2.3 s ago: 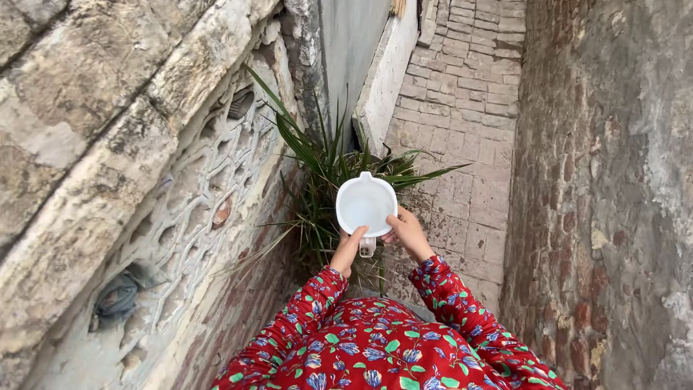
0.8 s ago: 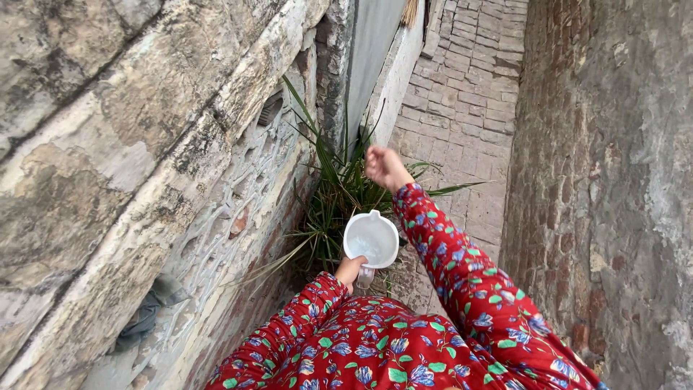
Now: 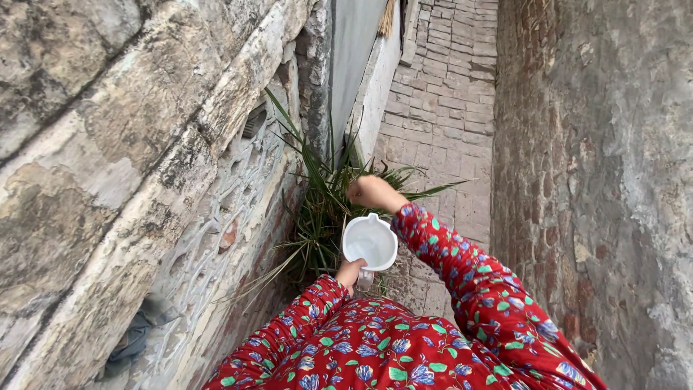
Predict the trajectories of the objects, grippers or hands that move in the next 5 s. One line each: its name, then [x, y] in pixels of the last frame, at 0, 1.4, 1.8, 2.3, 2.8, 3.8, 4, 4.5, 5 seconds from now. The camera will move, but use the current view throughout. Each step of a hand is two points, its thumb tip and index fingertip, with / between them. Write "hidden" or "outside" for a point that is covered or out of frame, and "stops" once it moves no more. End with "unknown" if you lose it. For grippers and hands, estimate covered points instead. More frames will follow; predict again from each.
white plastic jug: [369, 243] [367, 230] [383, 212] [375, 214] [372, 212] [357, 234] [358, 237] [353, 237] [346, 237]
left hand: [365, 262]/[366, 256] [362, 250]/[357, 237] [364, 224]/[353, 213] [377, 236]/[380, 232] [378, 214]/[372, 219] [350, 247]/[346, 234] [350, 254]/[348, 239] [345, 256]/[332, 238] [341, 253]/[335, 243]
right hand: [352, 200]/[348, 197] [372, 247]/[380, 244] [390, 231]/[380, 228] [386, 231]/[384, 221] [384, 229]/[385, 218] [364, 219]/[359, 217] [344, 238]/[338, 238] [354, 152]/[358, 155] [346, 138]/[339, 144]

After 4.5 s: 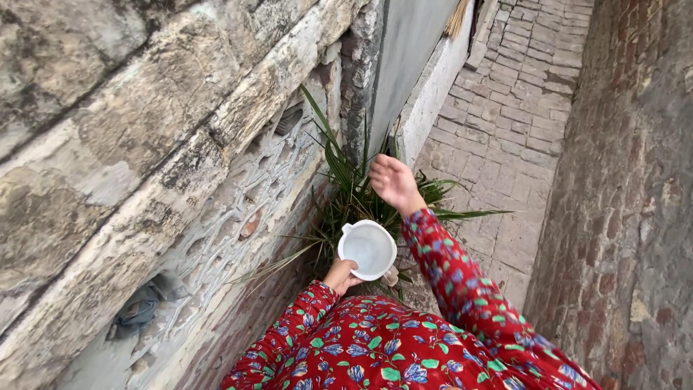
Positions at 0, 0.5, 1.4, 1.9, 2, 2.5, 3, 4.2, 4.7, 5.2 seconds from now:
white plastic jug: [367, 249] [360, 248] [371, 257] [366, 257] [366, 258] [371, 258] [368, 258] stops
left hand: [355, 269]/[346, 246] [351, 265]/[348, 252] [358, 272]/[360, 263] [355, 271]/[354, 261] [355, 273]/[354, 261] [360, 273]/[353, 256] [356, 273]/[354, 260] [351, 281]/[347, 264] [353, 281]/[348, 259] [356, 279]/[354, 263]
right hand: [378, 163]/[382, 167] [372, 146]/[363, 152] [359, 259]/[363, 259] [380, 213]/[386, 219] [404, 169]/[409, 183] [359, 135]/[362, 140] [362, 161]/[353, 150] [347, 195]/[348, 190] [354, 188]/[356, 184] [348, 173]/[350, 169]

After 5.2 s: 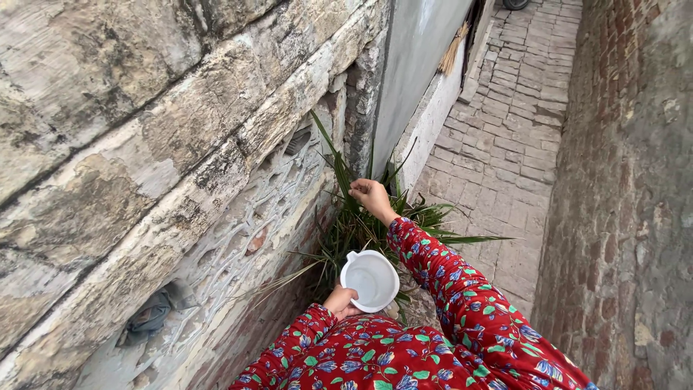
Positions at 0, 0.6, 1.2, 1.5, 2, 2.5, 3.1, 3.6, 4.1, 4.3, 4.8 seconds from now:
right hand: [350, 191]/[352, 188] [352, 154]/[351, 149] [397, 148]/[393, 150] [399, 189]/[394, 187] [364, 295]/[369, 289] [362, 282]/[362, 282] [367, 269]/[360, 272] [405, 168]/[410, 174] [416, 129]/[418, 129] [422, 115]/[425, 115] [439, 109]/[435, 109]

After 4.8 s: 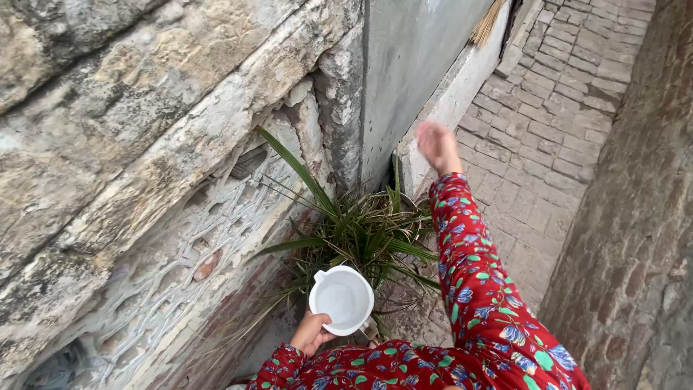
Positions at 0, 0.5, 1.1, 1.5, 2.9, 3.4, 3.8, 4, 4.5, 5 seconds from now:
white plastic jug: [341, 300] [342, 291] [365, 286] [372, 284] [343, 286] [335, 285] [339, 283] [338, 282] [340, 285] [333, 309]
left hand: [330, 319]/[323, 302] [330, 311]/[324, 295] [349, 300]/[348, 278] [356, 299]/[354, 277] [331, 302]/[328, 284] [324, 304]/[323, 288] [327, 300]/[323, 284] [326, 300]/[321, 283] [327, 303]/[324, 286] [319, 328]/[323, 304]
right hand: [445, 112]/[439, 112] [429, 157]/[423, 155] [354, 282]/[351, 276] [357, 272]/[352, 268] [394, 163]/[394, 166] [395, 132]/[394, 136] [348, 193]/[345, 195] [354, 189]/[355, 186] [341, 240]/[336, 238] [325, 322]/[318, 313]

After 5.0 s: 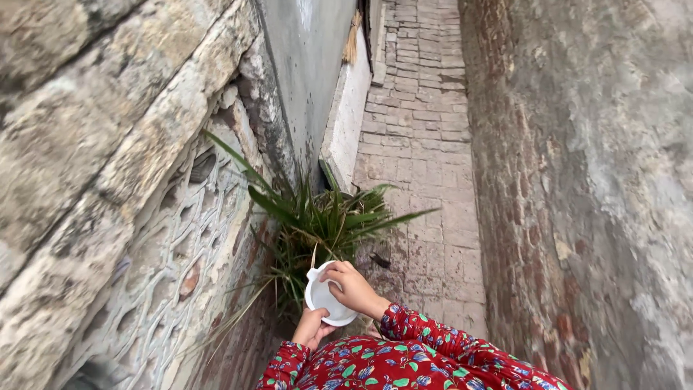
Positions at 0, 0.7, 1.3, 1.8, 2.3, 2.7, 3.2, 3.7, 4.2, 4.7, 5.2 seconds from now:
white plastic jug: [332, 294] [342, 325] [339, 328] [333, 337] [337, 340] [339, 339] [335, 337] [335, 343] [335, 341] [339, 341] [333, 332]
left hand: [327, 313]/[322, 296] [329, 346]/[321, 321] [328, 351]/[318, 328] [321, 359]/[308, 333] [323, 360]/[312, 330] [325, 361]/[312, 330] [320, 358]/[304, 329] [321, 362]/[306, 331] [324, 356]/[307, 332] stops
right hand: [332, 287]/[323, 281] [328, 348]/[322, 339] [332, 357]/[327, 344] [328, 370]/[323, 357] [327, 370]/[319, 349] [323, 354]/[316, 342] [323, 365]/[321, 347] [318, 339]/[314, 326] [319, 332]/[320, 336] [320, 328]/[315, 333] [328, 320]/[326, 322]

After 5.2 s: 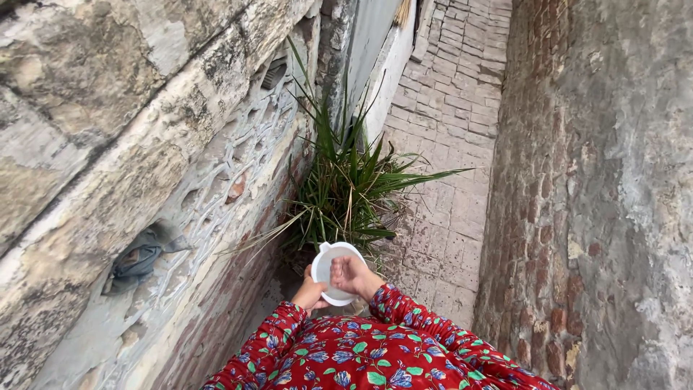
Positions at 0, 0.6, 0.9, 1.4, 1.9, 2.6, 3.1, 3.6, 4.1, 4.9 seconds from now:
white plastic jug: [339, 273] [304, 271] [273, 277] [280, 277] [282, 282] [272, 292] [278, 285] [280, 280] [295, 272] [319, 275]
left hand: [327, 288]/[313, 264] [295, 292]/[284, 274] [270, 301]/[253, 284] [274, 299]/[267, 286] [273, 303]/[264, 288] [266, 313]/[254, 303] [277, 302]/[260, 297] [278, 299]/[261, 292] [286, 291]/[278, 280] [305, 291]/[295, 266]
right hand: [338, 261]/[338, 260] [350, 138]/[346, 138] [336, 134]/[330, 138] [343, 155]/[334, 154] [349, 223]/[345, 220] [344, 231]/[346, 227] [337, 224]/[339, 223] [341, 225]/[342, 226] [357, 222]/[359, 221] [304, 290]/[305, 287]

